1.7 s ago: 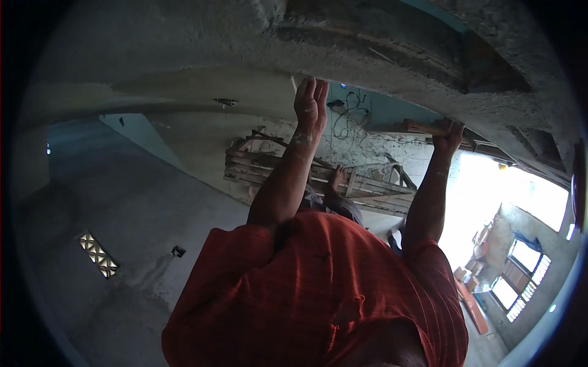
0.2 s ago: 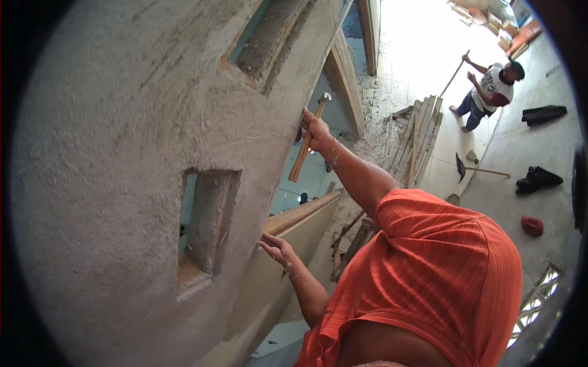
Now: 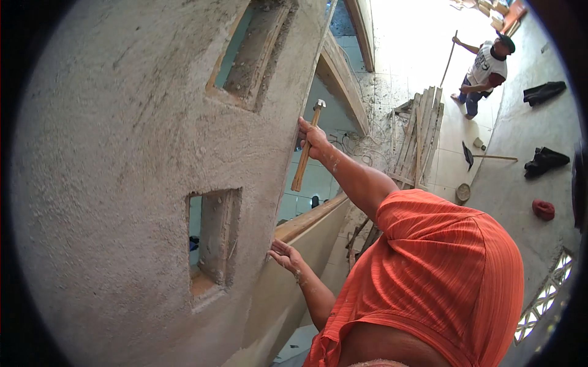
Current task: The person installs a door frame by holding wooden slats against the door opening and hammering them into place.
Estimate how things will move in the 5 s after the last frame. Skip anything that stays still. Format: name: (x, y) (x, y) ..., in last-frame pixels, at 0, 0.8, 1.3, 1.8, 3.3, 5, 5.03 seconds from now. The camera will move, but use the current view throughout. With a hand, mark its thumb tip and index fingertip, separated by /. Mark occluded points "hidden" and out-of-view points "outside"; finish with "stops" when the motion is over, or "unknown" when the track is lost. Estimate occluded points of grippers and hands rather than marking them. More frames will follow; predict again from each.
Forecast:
claw hammer with wooden handle: (308, 145) (305, 146) (303, 145) (304, 145) hidden (389, 146) (382, 149)
long thin wooden slat: (297, 133) (299, 118) (296, 119) (296, 115) (291, 129) (303, 136) (303, 138)
left hand: (267, 252)/(267, 245) (270, 225)/(276, 215) (269, 222)/(271, 214) (270, 221)/(269, 213) (263, 226)/(268, 212) (275, 223)/(274, 214) (274, 223)/(273, 214)
right hand: (300, 118)/(297, 121) (298, 121)/(295, 124) (296, 120)/(294, 124) (296, 121)/(295, 123) (434, 245)/(434, 245) (383, 164)/(392, 165) (369, 159)/(377, 161)

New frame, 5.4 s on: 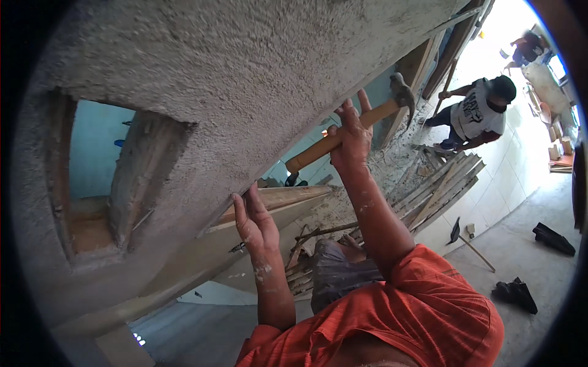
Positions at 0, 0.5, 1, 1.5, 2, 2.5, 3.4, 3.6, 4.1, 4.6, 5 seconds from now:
claw hammer with wooden handle: (354, 128) (343, 110) (339, 91) (351, 76) (347, 129) (341, 117) (336, 115) (334, 116) (340, 124) (341, 192) (339, 192)
long thin wooden slat: (326, 116) (307, 105) (282, 87) (278, 104) (290, 141) (340, 88) (341, 83) (338, 84) (335, 77) (338, 66) (329, 70)
left hand: (234, 196)/(239, 185) (223, 193)/(225, 183) (261, 179)/(247, 178) (267, 151)/(255, 144) (259, 156)/(263, 149) (255, 155)/(269, 147) (259, 157)/(268, 145) (258, 156)/(267, 145) (256, 155)/(269, 144) (255, 155)/(265, 143) (254, 154)/(262, 143)
right hand: (350, 104)/(359, 93) (337, 90)/(355, 74) (336, 73)/(352, 57) (347, 63)/(361, 43) (354, 108)/(349, 95) (339, 110)/(338, 83) (336, 106)/(330, 80) (335, 107)/(328, 82) (339, 117)/(330, 98) (330, 180)/(333, 184) (328, 185)/(332, 189)

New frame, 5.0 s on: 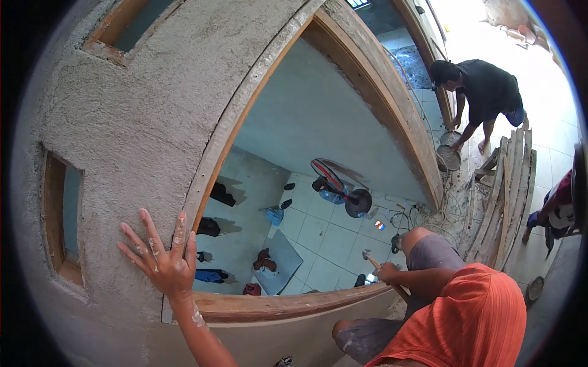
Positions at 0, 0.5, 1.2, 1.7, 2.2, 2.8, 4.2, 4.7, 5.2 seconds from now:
claw hammer with wooden handle: (390, 277) (390, 277) (397, 272) (399, 268) (408, 269) (410, 265) (381, 278) (402, 283) (418, 253)
long thin wooden slat: (230, 121) (235, 109) (211, 163) (195, 194) (193, 205) (193, 205) hidden (192, 197) (183, 260)
left hand: (188, 232)/(182, 214) (188, 232)/(182, 214) (189, 233)/(185, 213) (196, 229)/(188, 209) (204, 224)/(190, 204) (206, 223)/(189, 201) unknown
right hand: (372, 274)/(380, 277) (370, 276)/(381, 269) (378, 273)/(389, 269) (381, 270)/(388, 266) (383, 267)/(390, 264) (388, 263)/(393, 263) (366, 283)/(376, 275) (379, 282)/(379, 267) (404, 262)/(402, 258)

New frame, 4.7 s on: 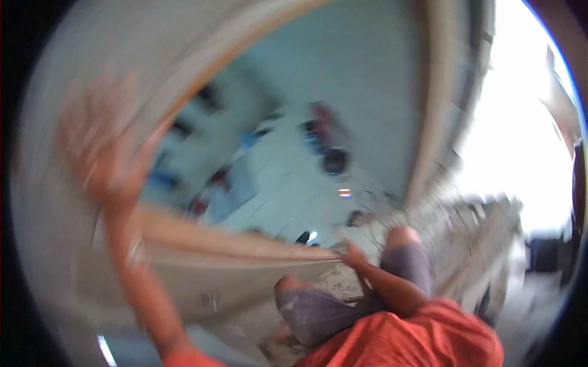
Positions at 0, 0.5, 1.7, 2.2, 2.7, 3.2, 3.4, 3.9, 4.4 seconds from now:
claw hammer with wooden handle: (356, 264) (379, 240) (370, 248) (360, 237) (351, 229) (354, 248) (353, 250) (348, 237) (346, 242)
long thin wooden slat: (179, 78) (136, 165) (185, 89) (188, 75) (205, 62) (219, 51) (228, 45) (244, 33) (261, 21)
left hand: (175, 153)/(136, 104) (204, 118)/(184, 81) (194, 112)/(185, 80) (174, 135)/(165, 95) unknown
right hand: (335, 254)/(340, 237) (363, 242)/(362, 237) (349, 238)/(354, 237) (346, 247)/(342, 242) (344, 246)/(340, 240) (337, 244)/(347, 245) (335, 246)/(346, 245) (335, 242)/(336, 238) (330, 246)/(338, 240)

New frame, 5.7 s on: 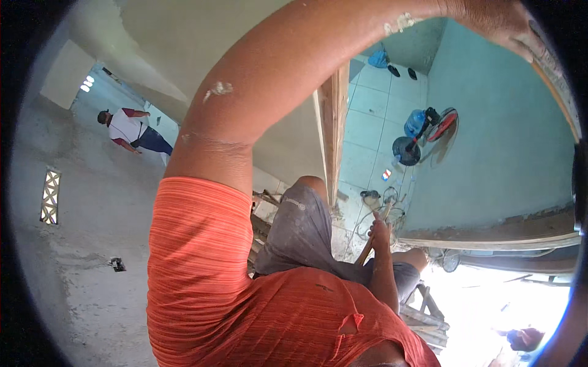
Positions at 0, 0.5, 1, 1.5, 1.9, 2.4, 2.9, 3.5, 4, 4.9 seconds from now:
claw hammer with wooden handle: (373, 238) (368, 240) (359, 239) (363, 223) (367, 217) (365, 220) (365, 220) (376, 207) (375, 213) (374, 223)
long thin wooden slat: hidden hidden (530, 60) hidden hidden hidden hidden hidden hidden (562, 101)
right hand: (376, 212)/(376, 220) (370, 211)/(373, 219) (359, 214)/(367, 216) (360, 203)/(366, 211) (360, 199)/(362, 209) (360, 201)/(362, 210) (361, 201)/(364, 210) (364, 203)/(369, 208) (373, 200)/(377, 202) (364, 213)/(369, 203)

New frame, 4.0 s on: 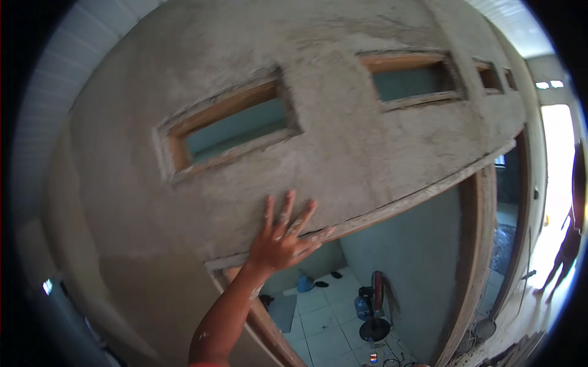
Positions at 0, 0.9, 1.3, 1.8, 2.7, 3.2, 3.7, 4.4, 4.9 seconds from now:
claw hammer with wooden handle: outside outside outside outside (382, 249) (377, 228) (358, 225) (353, 234) (361, 237)
long thin wooden slat: (381, 214) (342, 228) (330, 227) (337, 232) (355, 228) (339, 202) (314, 201) (318, 218) (363, 210)
left hand: (318, 244)/(333, 229) (327, 246)/(342, 227) (326, 233)/(340, 215) (328, 245)/(342, 229) (327, 245)/(342, 228) (210, 352)/(199, 343) outside (246, 235)/(241, 212) (309, 233)/(324, 203)
right hand: outside outside outside outside (359, 229)/(370, 223) (358, 214)/(367, 208) (348, 201)/(355, 206) (333, 216)/(348, 213) (336, 223)/(353, 218)

